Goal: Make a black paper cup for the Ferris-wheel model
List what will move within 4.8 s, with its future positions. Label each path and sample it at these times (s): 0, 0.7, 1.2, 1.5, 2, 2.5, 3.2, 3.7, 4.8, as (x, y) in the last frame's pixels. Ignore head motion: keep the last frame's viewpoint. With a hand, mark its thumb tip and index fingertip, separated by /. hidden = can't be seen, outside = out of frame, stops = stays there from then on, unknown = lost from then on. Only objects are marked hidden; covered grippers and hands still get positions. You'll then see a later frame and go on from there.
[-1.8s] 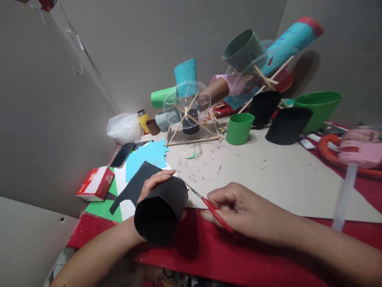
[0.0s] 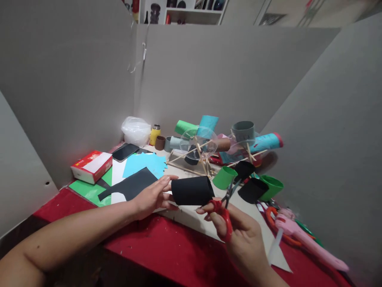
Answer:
black paper cup: (192, 191) (177, 189) (167, 210) (171, 215) (174, 211) (171, 216) (172, 215) (170, 215) (168, 215)
red-handled scissors: (224, 209) (220, 235) (203, 209) (196, 217) (195, 219) (191, 220) stops
left hand: (171, 177)/(179, 180) (163, 172)/(177, 179) (169, 182)/(189, 197) (172, 188)/(191, 204) (178, 188)/(191, 199) (174, 188)/(183, 200) (175, 189)/(185, 202) stops
right hand: (207, 210)/(203, 211) (202, 261)/(199, 218) (202, 216)/(211, 225) (200, 225)/(206, 232) (200, 229)/(205, 235) (196, 229)/(198, 235) (195, 229)/(201, 239) (197, 231)/(201, 240) (197, 231)/(205, 241)

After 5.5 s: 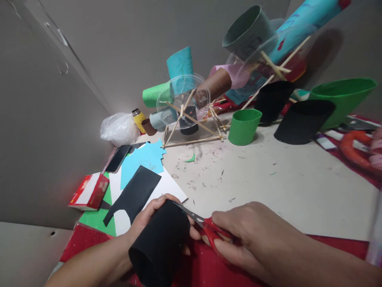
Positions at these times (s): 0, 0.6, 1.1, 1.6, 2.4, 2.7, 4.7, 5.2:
black paper cup: (159, 242) (163, 246) (163, 247) (164, 248) (166, 250) (164, 249) (188, 174) (188, 174)
red-handled scissors: (207, 225) (208, 227) (209, 227) (210, 225) (212, 226) (212, 224) (196, 162) (237, 196)
left hand: (165, 197)/(180, 210) (168, 200)/(182, 211) (170, 201)/(182, 214) (172, 201)/(184, 214) (176, 201)/(191, 216) (174, 199)/(190, 212) (136, 182)/(146, 172) unknown
right hand: (217, 236)/(233, 250) (218, 238)/(230, 252) (220, 237)/(234, 251) (218, 235)/(236, 248) (219, 232)/(234, 246) (220, 230)/(237, 242) (183, 172)/(187, 163) (212, 204)/(211, 183)

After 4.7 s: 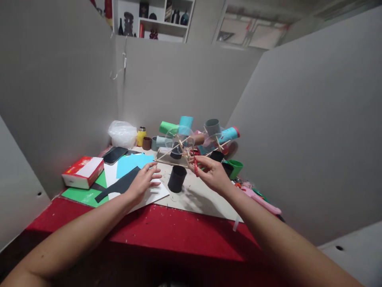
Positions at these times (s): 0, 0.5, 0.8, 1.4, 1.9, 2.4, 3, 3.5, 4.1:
red-handled scissors: (195, 163) (210, 179) (221, 189) (221, 217) (242, 246) (240, 250) (222, 232) (217, 232) (201, 194)
right hand: (189, 166)/(188, 165) (202, 177)/(197, 176) (214, 188)/(209, 186) (221, 223)/(213, 237) (249, 259)/(240, 280) (251, 264)/(234, 280) (217, 238)/(210, 254) (209, 240)/(209, 256) (195, 199)/(197, 213)

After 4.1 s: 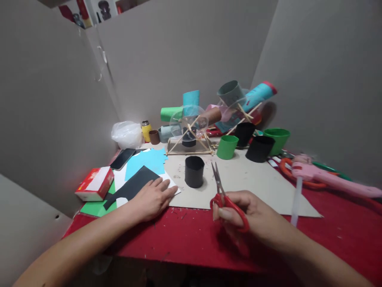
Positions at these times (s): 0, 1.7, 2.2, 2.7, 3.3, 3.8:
black paper cup: (194, 171) (219, 161) (221, 158) (221, 157) (217, 160) (217, 162)
red-handled scissors: (223, 198) (270, 143) (267, 146) (265, 148) (257, 157) (219, 187)
left hand: (171, 199)/(178, 190) (232, 173)/(216, 150) (226, 160)/(200, 137) (230, 162)/(206, 135) (227, 173)/(203, 142) (243, 180)/(236, 179)
right hand: (214, 208)/(223, 223) (269, 139)/(261, 154) (264, 142)/(261, 158) (262, 143)/(260, 159) (246, 157)/(257, 170) (220, 195)/(232, 203)

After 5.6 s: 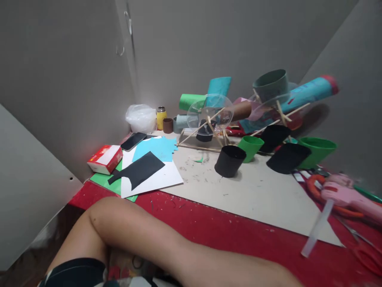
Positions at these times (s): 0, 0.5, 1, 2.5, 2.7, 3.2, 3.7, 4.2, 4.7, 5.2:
black paper cup: (229, 161) (229, 161) (229, 161) (236, 158) (237, 163) (228, 167) (225, 163) (236, 157) (215, 163) (206, 146)

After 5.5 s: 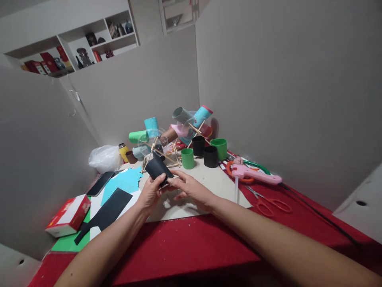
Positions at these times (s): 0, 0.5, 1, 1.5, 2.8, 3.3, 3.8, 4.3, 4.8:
black paper cup: (159, 171) (161, 173) (161, 172) (159, 172) (174, 173) stops
left hand: (166, 174)/(167, 171) (168, 175)/(168, 172) (168, 177)/(168, 173) (167, 178)/(161, 171) (174, 192)/(166, 172) (174, 194)/(165, 172) (169, 185)/(170, 175) (174, 189)/(171, 176) (174, 189)/(171, 174)
right hand: (167, 179)/(164, 172) (166, 183)/(164, 173) (167, 181)/(163, 173) (168, 181)/(168, 173) (170, 176)/(169, 166) (170, 178)/(171, 167) (170, 178)/(172, 164) (170, 179)/(170, 167) (170, 181)/(168, 168)

